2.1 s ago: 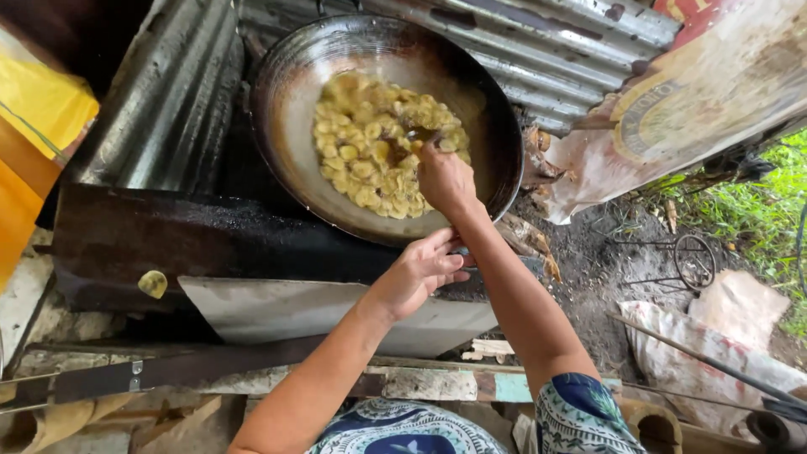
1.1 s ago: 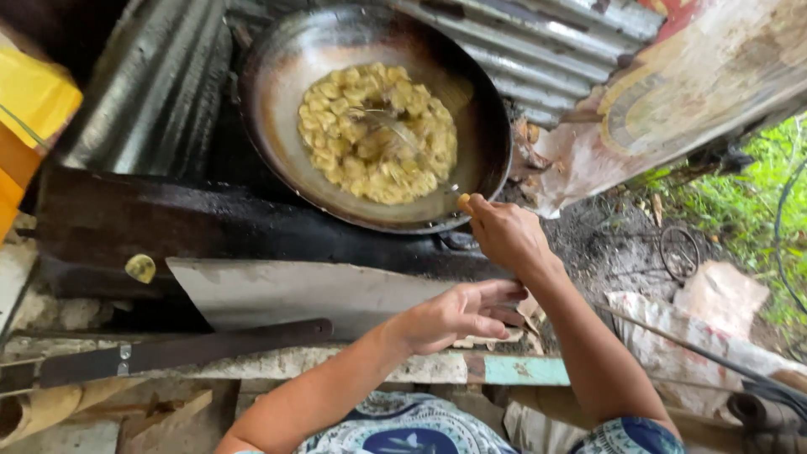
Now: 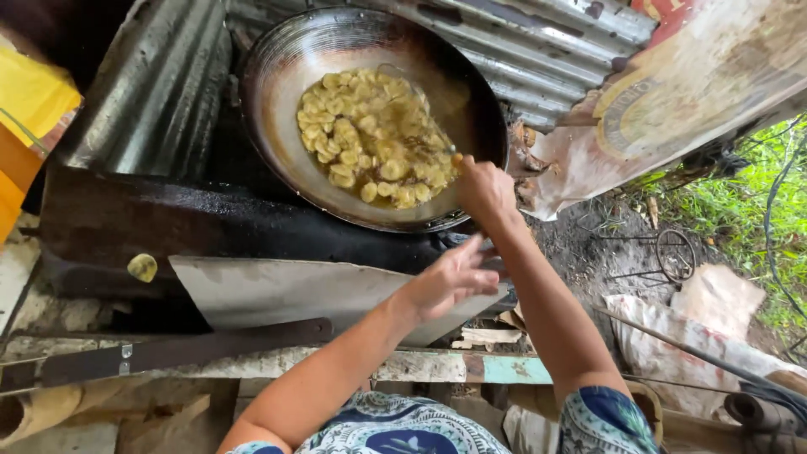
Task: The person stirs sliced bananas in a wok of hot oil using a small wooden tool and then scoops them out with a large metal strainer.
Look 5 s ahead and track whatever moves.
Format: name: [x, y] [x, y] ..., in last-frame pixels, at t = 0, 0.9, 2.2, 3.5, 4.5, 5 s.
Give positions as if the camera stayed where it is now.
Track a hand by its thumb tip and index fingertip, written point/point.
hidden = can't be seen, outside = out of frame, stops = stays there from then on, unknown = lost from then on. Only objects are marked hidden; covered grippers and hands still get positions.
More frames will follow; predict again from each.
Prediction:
small wire skimmer with wooden handle: [431, 124] [377, 135] [411, 101] [446, 165] [430, 185] [365, 132]
sliced bananas: [373, 136] [382, 133] [372, 135] [366, 151] [350, 133] [346, 90]
left hand: [491, 277]/[486, 234] [465, 281]/[467, 236] [470, 241]/[465, 211] [521, 333]/[537, 286] [487, 301]/[490, 265] [438, 263]/[443, 234]
right hand: [466, 173]/[463, 167] [422, 175]/[424, 174] [439, 150]/[443, 150] [476, 206]/[481, 219] [482, 189]/[490, 207] [383, 166]/[383, 172]

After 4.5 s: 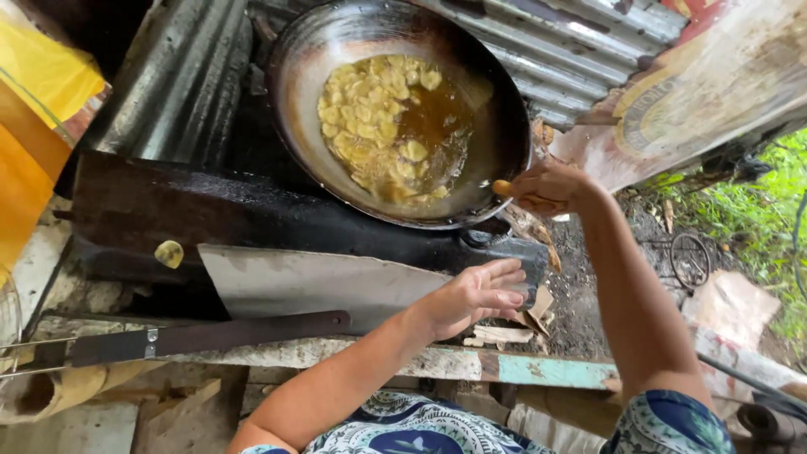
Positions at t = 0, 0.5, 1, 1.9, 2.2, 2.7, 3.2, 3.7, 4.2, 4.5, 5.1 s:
small wire skimmer with wooden handle: [456, 182] [392, 125] [462, 118] [441, 126] [462, 158] [446, 137] [447, 124] [453, 139] [453, 182] [496, 152] [432, 133]
sliced bananas: [378, 126] [375, 83] [429, 61] [417, 120] [403, 131] [403, 125] [404, 135] [404, 131] [414, 124] [400, 126] [402, 124]
left hand: [515, 301]/[516, 264] [468, 261]/[470, 231] [505, 291]/[511, 268] [504, 265]/[518, 244] [515, 288]/[529, 271] [505, 299]/[524, 272] [484, 252]/[500, 227] [517, 314]/[541, 294] [531, 338]/[556, 310] [522, 320]/[538, 294] [497, 260]/[511, 240]
right hand: [509, 188]/[517, 206] [409, 161]/[409, 166] [479, 175]/[477, 186] [471, 173]/[469, 165] [493, 198]/[493, 190] [481, 190]/[478, 175] [467, 155]/[461, 148] [494, 208]/[495, 204] [516, 225]/[516, 224] [530, 212]/[529, 206] [463, 169]/[453, 157]

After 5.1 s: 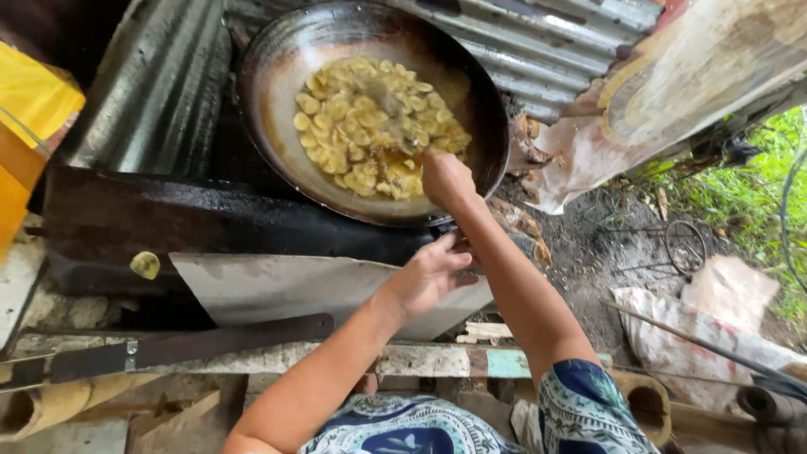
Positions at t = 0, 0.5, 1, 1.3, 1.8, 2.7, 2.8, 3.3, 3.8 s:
small wire skimmer with wooden handle: [403, 134] [406, 116] [401, 126] [447, 132] [469, 149] [427, 99] [408, 110] [411, 162] [396, 165]
sliced bananas: [373, 126] [366, 135] [368, 135] [371, 138] [365, 138] [357, 135] [351, 138] [352, 143] [356, 136]
left hand: [466, 254]/[483, 234] [464, 251]/[481, 225] [472, 279]/[495, 251] [496, 298]/[513, 268] [505, 307]/[524, 283] [465, 237]/[472, 209] [462, 241]/[474, 217] [502, 298]/[522, 247] [493, 310]/[519, 262]
right hand: [437, 167]/[426, 156] [437, 150]/[432, 142] [436, 163]/[436, 164] [474, 176]/[474, 174] [484, 195]/[488, 190] [445, 142]/[442, 134] [431, 144]/[426, 138] [452, 173]/[444, 166] [453, 185]/[446, 172]

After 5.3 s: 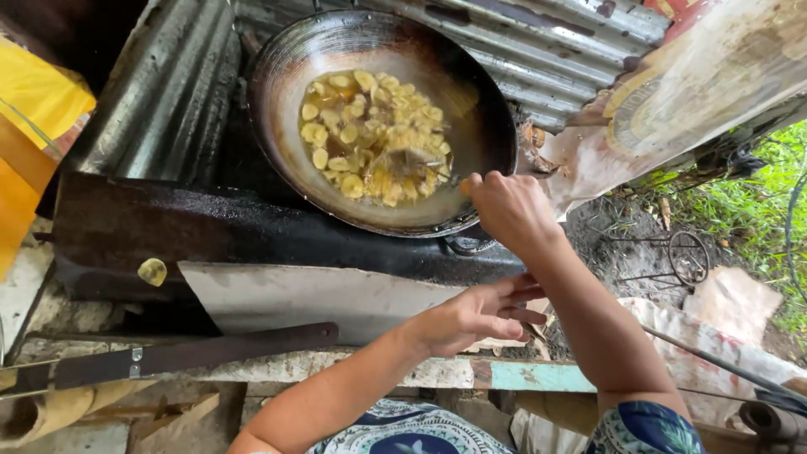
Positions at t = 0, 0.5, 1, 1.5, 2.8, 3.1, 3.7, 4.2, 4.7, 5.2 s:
small wire skimmer with wooden handle: [431, 172] [429, 140] [439, 119] [466, 122] [450, 195] [375, 160] [438, 130] [431, 139] [440, 136] [450, 132]
sliced bananas: [376, 136] [381, 130] [376, 140] [383, 130] [374, 146] [341, 128] [392, 89] [379, 127] [383, 129] [366, 136]
left hand: [514, 331]/[544, 281] [514, 300]/[533, 255] [501, 289]/[516, 248] [513, 294]/[531, 262] [522, 323]/[536, 283] [468, 288]/[478, 260] [480, 323]/[496, 287] [488, 306]/[503, 281] [487, 272]/[501, 254] [491, 282]/[501, 245]
right hand: [486, 193]/[481, 187] [475, 169]/[474, 163] [470, 162]/[461, 149] [491, 168]/[488, 162] [493, 206]/[496, 225] [412, 181]/[403, 191] [468, 190]/[457, 199] [458, 193]/[459, 205] [457, 177]/[457, 172] [457, 161]/[464, 177]

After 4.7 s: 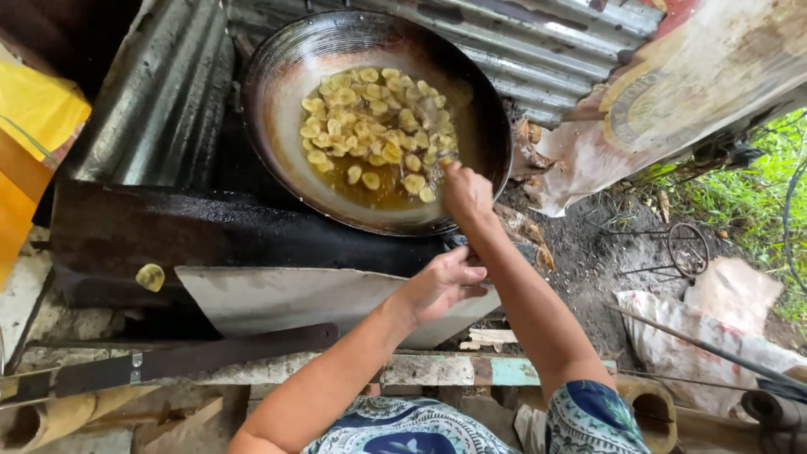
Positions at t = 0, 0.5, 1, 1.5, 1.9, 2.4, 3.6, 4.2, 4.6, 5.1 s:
small wire skimmer with wooden handle: [434, 134] [444, 129] [396, 116] [464, 172] [365, 165] [413, 123] [401, 125] [456, 136] [472, 146] [388, 165]
sliced bananas: [376, 129] [360, 136] [356, 135] [366, 151] [333, 129] [373, 88] [375, 123] [374, 141] [368, 144] [346, 130]
left hand: [483, 268]/[497, 249] [487, 277]/[497, 241] [468, 260]/[481, 225] [515, 304]/[518, 264] [468, 278]/[478, 247] [475, 310]/[488, 280] [468, 278]/[483, 248] [505, 304]/[522, 264] [515, 309]/[521, 267] [473, 280]/[485, 250]
right hand: [451, 174]/[451, 169] [451, 158]/[460, 174] [426, 149]/[421, 142] [500, 189]/[517, 209] [409, 182]/[402, 195] [447, 188]/[444, 198] [442, 165]/[437, 156] [477, 180]/[479, 175] [494, 181]/[500, 192] [424, 180]/[418, 195]

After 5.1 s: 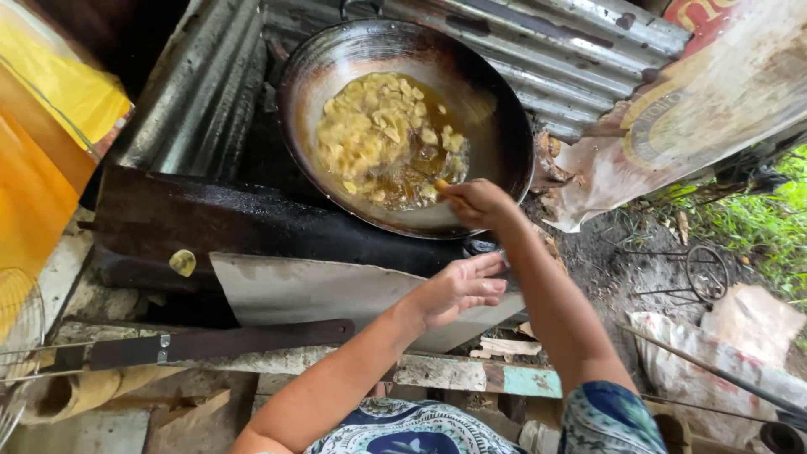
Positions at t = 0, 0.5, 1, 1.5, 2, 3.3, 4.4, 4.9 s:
small wire skimmer with wooden handle: [414, 169] [427, 131] [443, 130] [460, 127] [419, 144] [432, 146] [426, 164] [460, 178]
sliced bananas: [376, 134] [404, 108] [399, 114] [407, 138] [394, 139] [400, 138] [405, 141] [411, 144]
left hand: [495, 284]/[505, 257] [492, 298]/[498, 259] [495, 292]/[500, 263] [516, 278]/[525, 258] [499, 279]/[511, 254] [505, 301]/[524, 260] [513, 320]/[539, 277] [536, 333]/[556, 294]
right hand: [447, 186]/[441, 200] [456, 168]/[457, 181] [470, 188]/[462, 194] [481, 182]/[482, 172] [455, 179]/[456, 178] [477, 185]/[465, 184] [476, 193]/[471, 195] [508, 202]/[505, 206]

